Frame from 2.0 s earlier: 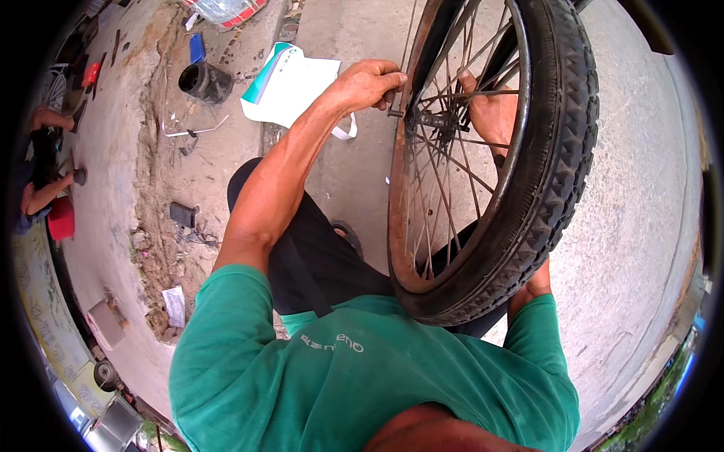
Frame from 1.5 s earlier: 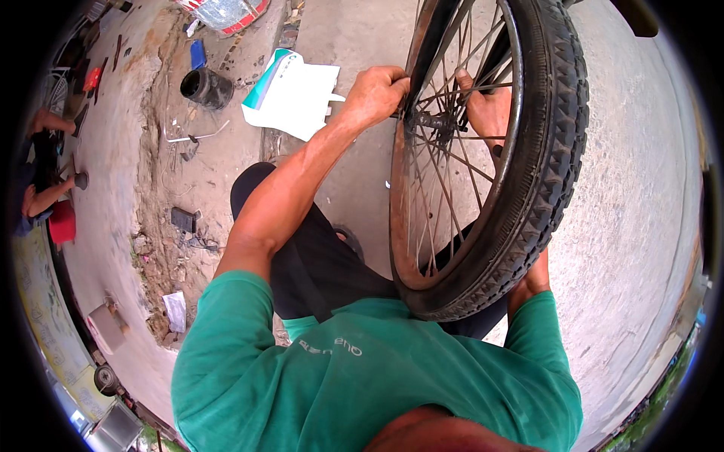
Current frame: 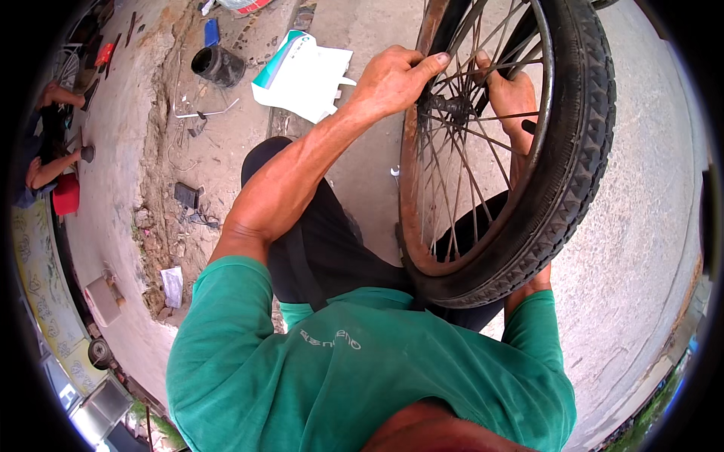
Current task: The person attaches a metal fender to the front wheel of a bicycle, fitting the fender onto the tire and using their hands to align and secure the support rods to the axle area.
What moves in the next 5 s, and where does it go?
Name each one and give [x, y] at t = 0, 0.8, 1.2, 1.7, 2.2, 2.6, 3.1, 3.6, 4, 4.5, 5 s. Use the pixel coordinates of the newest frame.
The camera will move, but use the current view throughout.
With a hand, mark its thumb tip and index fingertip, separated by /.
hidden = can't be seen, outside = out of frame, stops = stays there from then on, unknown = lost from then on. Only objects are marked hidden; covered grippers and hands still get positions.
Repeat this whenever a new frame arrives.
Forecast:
spoked bicycle wheel with black tire: [498, 130] [499, 130] [493, 132] [495, 131] [497, 126] [494, 120] [494, 126] [505, 137] [503, 149] [497, 146] [500, 143]
left hand: [446, 61]/[420, 75] [447, 56]/[420, 68] [441, 56]/[413, 77] [439, 54]/[416, 67] [445, 52]/[420, 70] [443, 45]/[418, 58] [436, 45]/[415, 58] [458, 53]/[433, 65] [454, 54]/[436, 68] [451, 57]/[428, 64] [457, 49]/[437, 60]
right hand: [477, 55]/[482, 76] [478, 49]/[482, 71] [474, 52]/[473, 70] [476, 44]/[475, 64] [481, 45]/[480, 62] [478, 37]/[478, 51] [474, 38]/[466, 43] [490, 50]/[497, 71] [490, 52]/[492, 70] [489, 54]/[486, 73] [489, 51]/[486, 66]

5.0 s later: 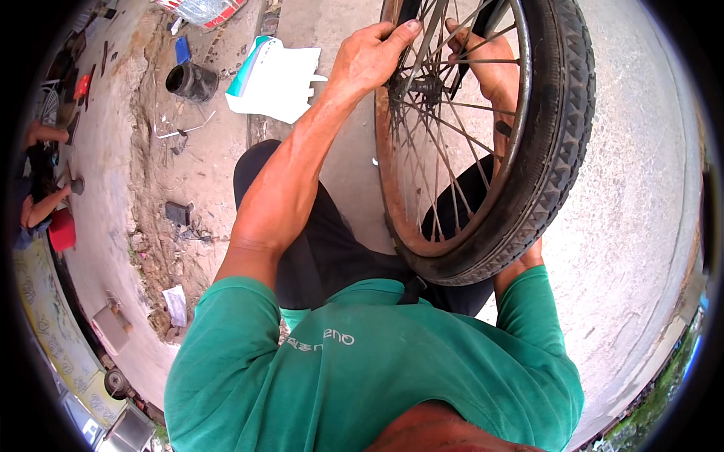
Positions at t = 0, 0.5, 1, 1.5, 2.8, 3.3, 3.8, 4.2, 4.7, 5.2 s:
spoked bicycle wheel with black tire: [475, 115] [471, 117] [471, 119] [472, 117] [474, 117] [476, 120] [472, 120] [471, 119] [467, 119] [457, 113]
black bicycle front fork: [408, 14] [399, 26] [395, 23] [401, 12] [408, 19] [407, 18] [408, 17] [407, 21] [398, 24] [386, 24]
metal support rod with eyelet: hidden [474, 34] [474, 34] [474, 34] [488, 30] [486, 31] [485, 34] [484, 34] [484, 34] hidden
left hand: [415, 26]/[400, 41] [400, 17]/[400, 36] [388, 4]/[396, 35] outside/[398, 33] [397, 1]/[404, 38] outside/[404, 37] outside/[405, 34] outside/[407, 37] outside/[399, 22] [384, 1]/[386, 35]
right hand: [451, 25]/[451, 41] [448, 22]/[440, 34] [448, 20]/[441, 28] [465, 22]/[457, 26] [460, 78]/[456, 78] [458, 73]/[458, 72] [450, 73]/[452, 73] [452, 77]/[449, 82] [433, 62]/[441, 77] [431, 54]/[437, 69]

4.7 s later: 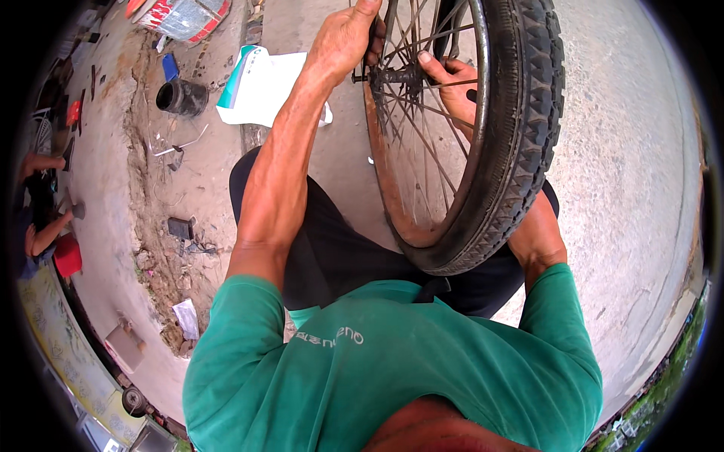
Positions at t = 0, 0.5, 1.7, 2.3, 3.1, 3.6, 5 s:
spoked bicycle wheel with black tire: [457, 111] [446, 105] [452, 98] [454, 95] [457, 97] [451, 92] [463, 91]
left hand: outside/[379, 21] [361, 2]/[367, 34] [381, 7]/[367, 34] [358, 51]/[356, 56] [375, 69]/[367, 50] [365, 59]/[359, 49] [375, 105]/[367, 55]
right hand: [417, 57]/[427, 70] [415, 49]/[423, 63] [422, 37]/[424, 57] [418, 29]/[426, 53] [421, 22]/[429, 48] [405, 11]/[413, 42] [432, 5]/[430, 25]

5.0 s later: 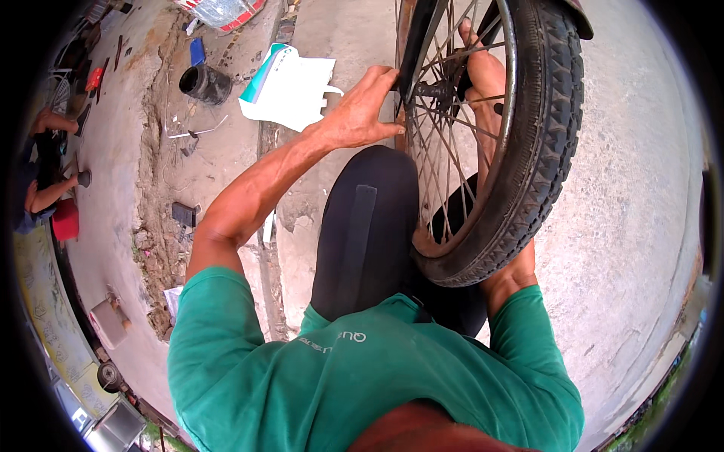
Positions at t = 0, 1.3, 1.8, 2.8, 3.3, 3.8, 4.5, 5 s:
spoked bicycle wheel with black tire: [484, 119] [491, 124] [495, 119] [495, 126] [499, 125] [500, 127] [454, 107] [386, 94]
black bicycle front fork: [419, 34] [422, 28] [430, 16] [426, 9] [431, 6] [431, 6] outside outside
left hand: [398, 121]/[398, 71] [425, 52]/[411, 62] [427, 41]/[417, 61] [417, 13]/[428, 35] [424, 13]/[431, 37] [426, 2]/[433, 24] [403, 8]/[414, 25] [380, 5]/[390, 23]
right hand: [465, 31]/[460, 50] [465, 35]/[461, 47] [472, 25]/[464, 48] [484, 0]/[469, 37] [506, 39]/[471, 46] [521, 29]/[477, 48] [490, 22]/[450, 52] [485, 13]/[445, 54]

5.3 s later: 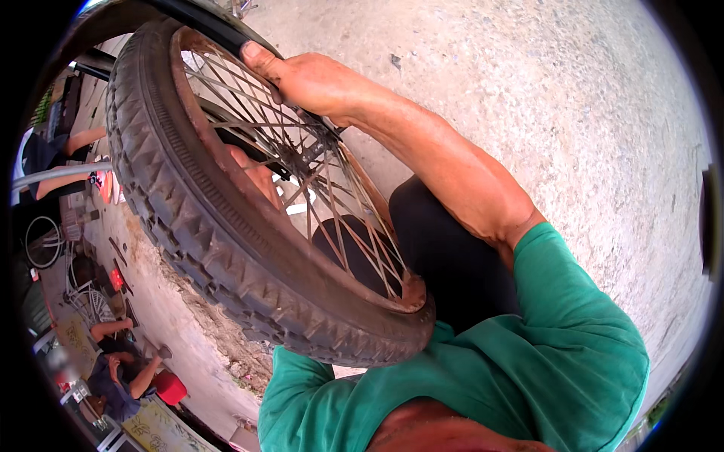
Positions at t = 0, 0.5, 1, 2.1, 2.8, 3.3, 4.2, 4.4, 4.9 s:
spoked bicycle wheel with black tire: [269, 192] [263, 197] [297, 180] [357, 123] [377, 114] [354, 127] [366, 142] [376, 134] [372, 127]
black bicycle front fork: [228, 34] [221, 38] [267, 44] [240, 100] [251, 94] [257, 86] [240, 120] [248, 111] [241, 92]
left hand: [200, 133]/[231, 122] [197, 135]/[228, 125] [204, 122]/[237, 112] [218, 134]/[239, 126] [296, 137]/[304, 136] [285, 170]/[296, 150] [256, 141]/[282, 140] [268, 138]/[285, 136] [249, 126]/[266, 124]
right hand: [246, 54]/[279, 106] [235, 58]/[268, 103] [255, 49]/[282, 96] [281, 26]/[295, 83] [284, 16]/[296, 74] [282, 14]/[295, 79] [260, 29]/[281, 95] [276, 35]/[294, 93] [287, 26]/[293, 79]

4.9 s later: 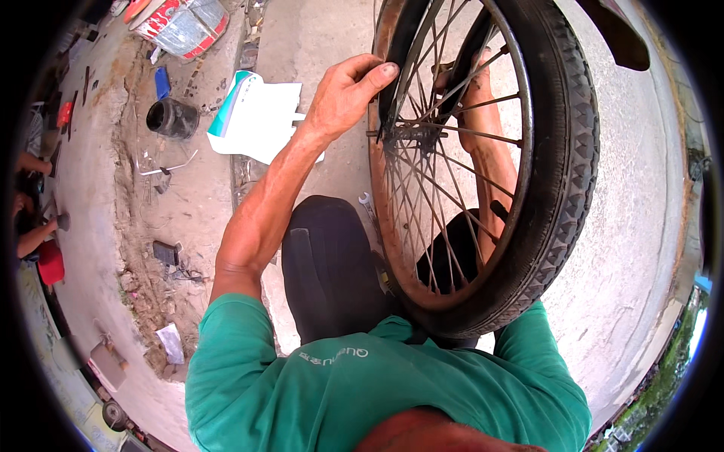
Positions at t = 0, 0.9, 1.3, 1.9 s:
spoked bicycle wheel with black tire: [475, 153] [383, 151] [378, 141] [382, 147]
black bicycle front fork: [404, 40] [430, 35] [418, 31] [422, 31]
metal support rod with eyelet: hidden [438, 6] outside [480, 51]
left hand: [395, 70]/[387, 78] [373, 63]/[371, 61] [369, 77]/[366, 68] [377, 63]/[371, 58]
right hand: [490, 45]/[438, 69] [470, 57]/[435, 73] [451, 61]/[435, 57] [503, 85]/[475, 79]

